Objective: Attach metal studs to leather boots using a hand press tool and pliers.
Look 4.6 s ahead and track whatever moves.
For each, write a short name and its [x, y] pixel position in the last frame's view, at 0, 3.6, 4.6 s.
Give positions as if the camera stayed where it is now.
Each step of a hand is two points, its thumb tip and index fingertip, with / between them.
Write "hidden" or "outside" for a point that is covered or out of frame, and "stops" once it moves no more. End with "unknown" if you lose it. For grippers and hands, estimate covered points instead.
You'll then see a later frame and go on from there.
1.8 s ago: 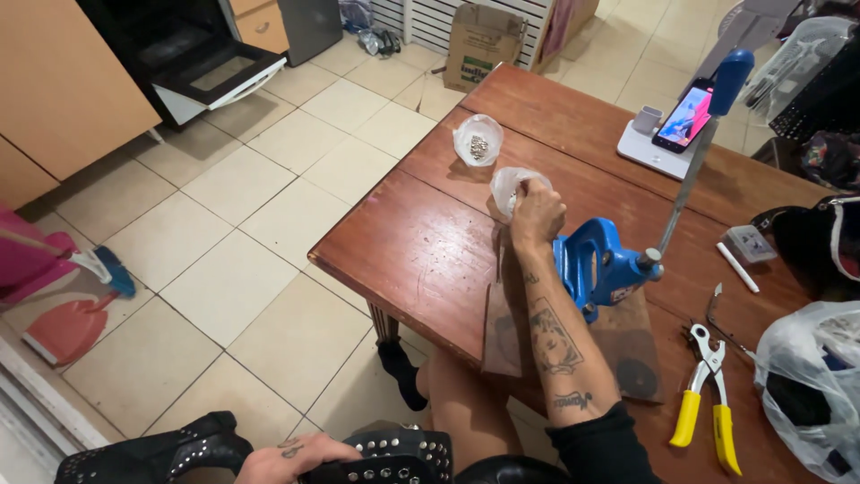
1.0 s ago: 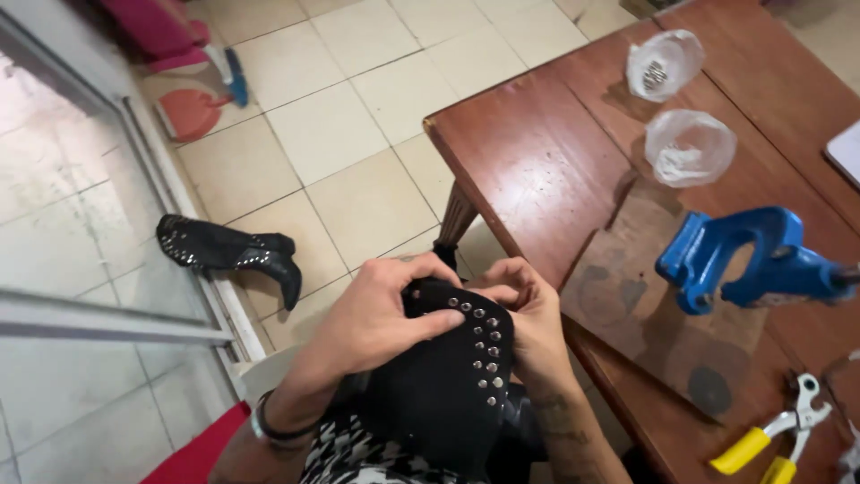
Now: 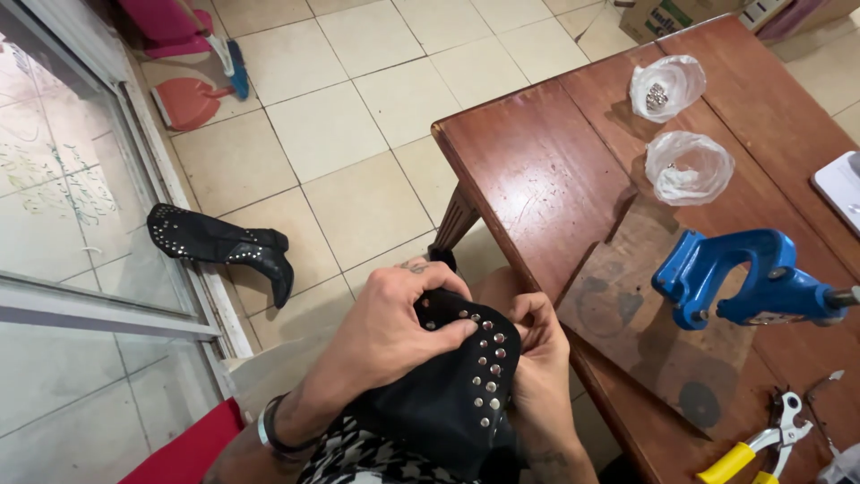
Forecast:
black studded leather boot: [443, 390] hidden [537, 423]
right hand: [485, 329]/[515, 315] [641, 72]/[646, 69] outside

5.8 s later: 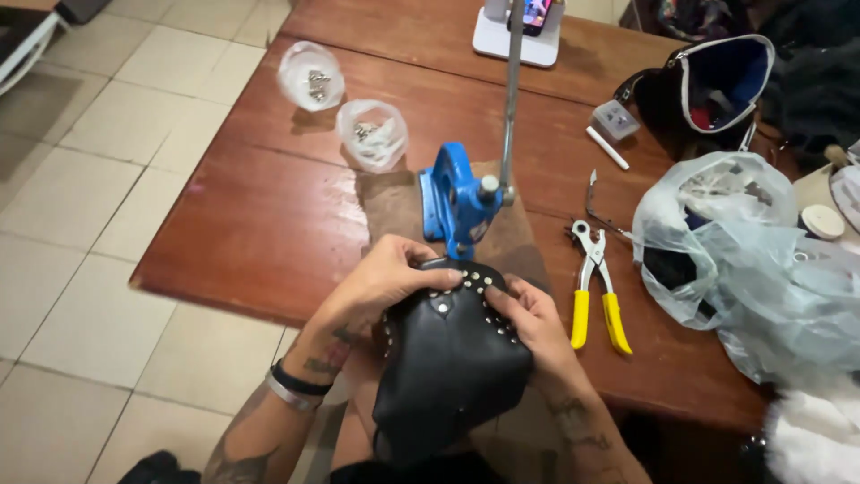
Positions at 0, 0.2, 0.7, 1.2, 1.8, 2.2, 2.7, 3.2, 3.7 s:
black studded leather boot: [450, 356] [451, 336] [452, 332] [443, 334] [438, 328] stops
hand press metal lever with blue grip: [513, 81] [513, 81] [513, 81] [513, 81] [513, 81] [558, 126] [548, 242] [545, 310] [478, 51]
left hand: [455, 280]/[450, 284] [450, 256]/[442, 263] [449, 238]/[447, 243] [455, 250]/[457, 224] [451, 255]/[453, 227] [445, 260]/[448, 231] [446, 258]/[448, 233] [451, 258]/[454, 231] [452, 258]/[454, 229]
right hand: [491, 294]/[480, 290] [492, 269]/[478, 269] [483, 257]/[474, 253] [478, 252]/[474, 246] [574, 97]/[552, 107] [700, 16]/[649, 86] [677, 324]/[662, 343] [549, 381]/[576, 419] [535, 171]/[536, 147]

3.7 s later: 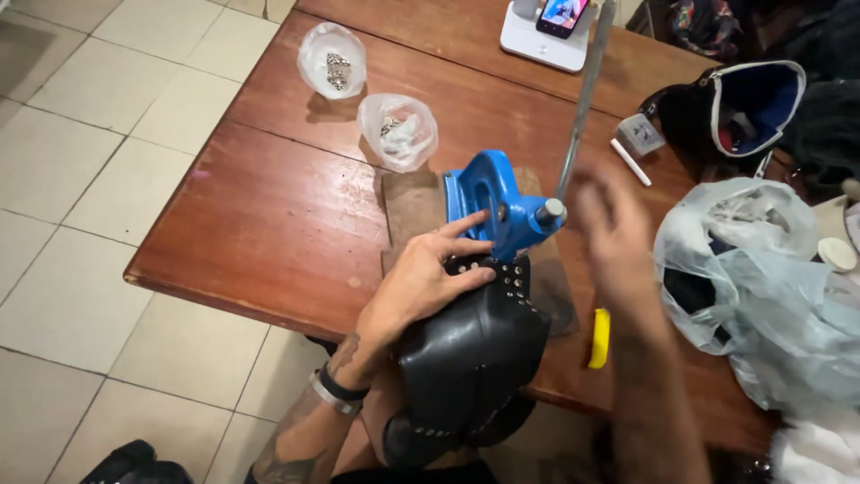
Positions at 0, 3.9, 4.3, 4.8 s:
black studded leather boot: [470, 350] hidden outside outside
right hand: [584, 193]/[584, 167] [384, 136]/[376, 132] [372, 342]/[362, 330] [368, 422]/[367, 377]

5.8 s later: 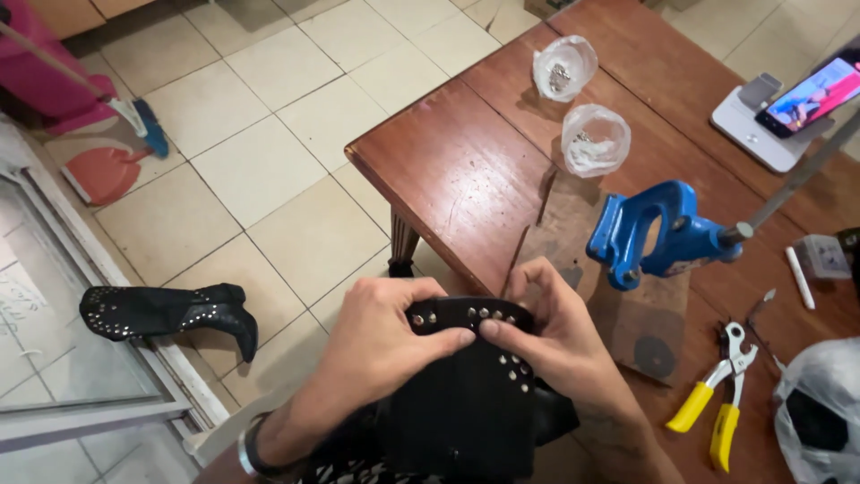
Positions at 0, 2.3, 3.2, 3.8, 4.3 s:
black studded leather boot: [464, 401] [420, 324] [508, 440] [510, 436] [510, 433]
left hand: [462, 334]/[445, 313] [398, 333]/[397, 312] [533, 476]/[538, 456] stops
right hand: [487, 336]/[510, 297] [556, 38]/[554, 27] [539, 477]/[559, 470] [543, 471]/[562, 457] [544, 474]/[563, 460]

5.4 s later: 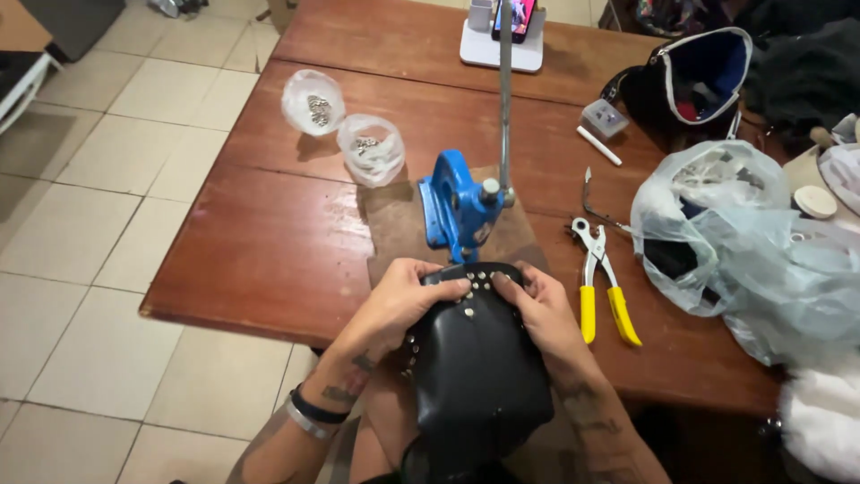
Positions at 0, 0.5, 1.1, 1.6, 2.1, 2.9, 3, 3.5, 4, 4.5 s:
black studded leather boot: [480, 366] [473, 334] [470, 330] [469, 323] [459, 327] [470, 326] [469, 333] [480, 337] [458, 378] outside
hand press metal lever with blue grip: [505, 81] [505, 81] [505, 81] [505, 81] [513, 113] [540, 297] [569, 223] [505, 106] stops
left hand: [464, 287]/[465, 292] [458, 250]/[457, 253] [457, 253]/[462, 234] [455, 257]/[461, 237] [446, 265]/[450, 242] [452, 262]/[455, 237] [452, 264]/[454, 240] [457, 268]/[461, 242] [405, 329]/[411, 318] [361, 428]/[351, 412]
right hand: [499, 278]/[492, 282] [490, 248]/[481, 243] [487, 249]/[484, 246] [572, 109]/[556, 106] [631, 18]/[587, 54] [592, 357]/[602, 362] [642, 215]/[644, 206] [512, 255]/[501, 241] [507, 308]/[492, 293] [463, 411]/[459, 402]

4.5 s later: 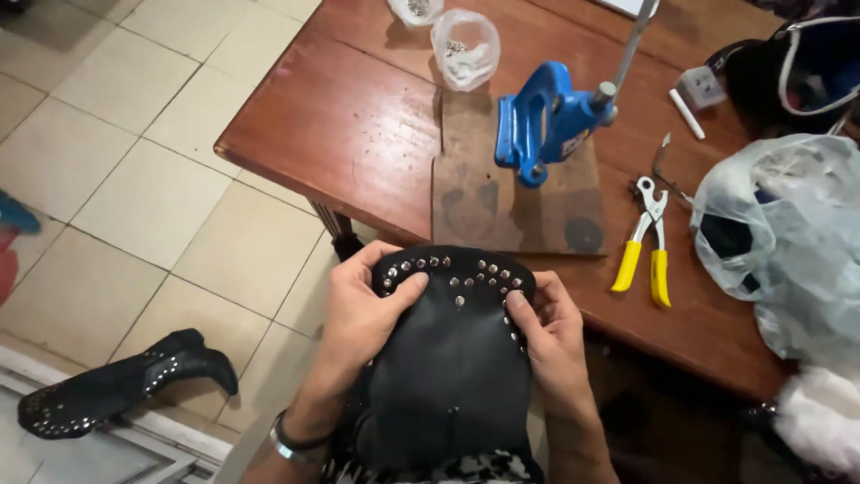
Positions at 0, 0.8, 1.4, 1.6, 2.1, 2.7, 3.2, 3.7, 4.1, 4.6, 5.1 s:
black studded leather boot: [450, 360] [387, 304] [377, 321] [381, 337] [415, 357] [448, 352] [451, 354] [444, 363] [440, 360] [461, 352] [456, 367]
left hand: [426, 281]/[418, 266] [341, 289]/[329, 277] [336, 292]/[321, 279] [347, 300]/[329, 282] [407, 317]/[383, 292] [433, 312]/[399, 293] [429, 315]/[398, 300] [425, 320]/[399, 299] [420, 317]/[396, 298] [439, 317]/[409, 302] [440, 325]/[404, 303]
right hand: [513, 296]/[510, 289] [448, 37]/[456, 32] [441, 45]/[443, 40] [451, 44]/[449, 36] [442, 237]/[430, 226] [435, 304]/[437, 307] [427, 295]/[419, 306] [439, 321]/[440, 317] [488, 284]/[442, 308] [462, 317]/[448, 311] [464, 322]/[457, 321]

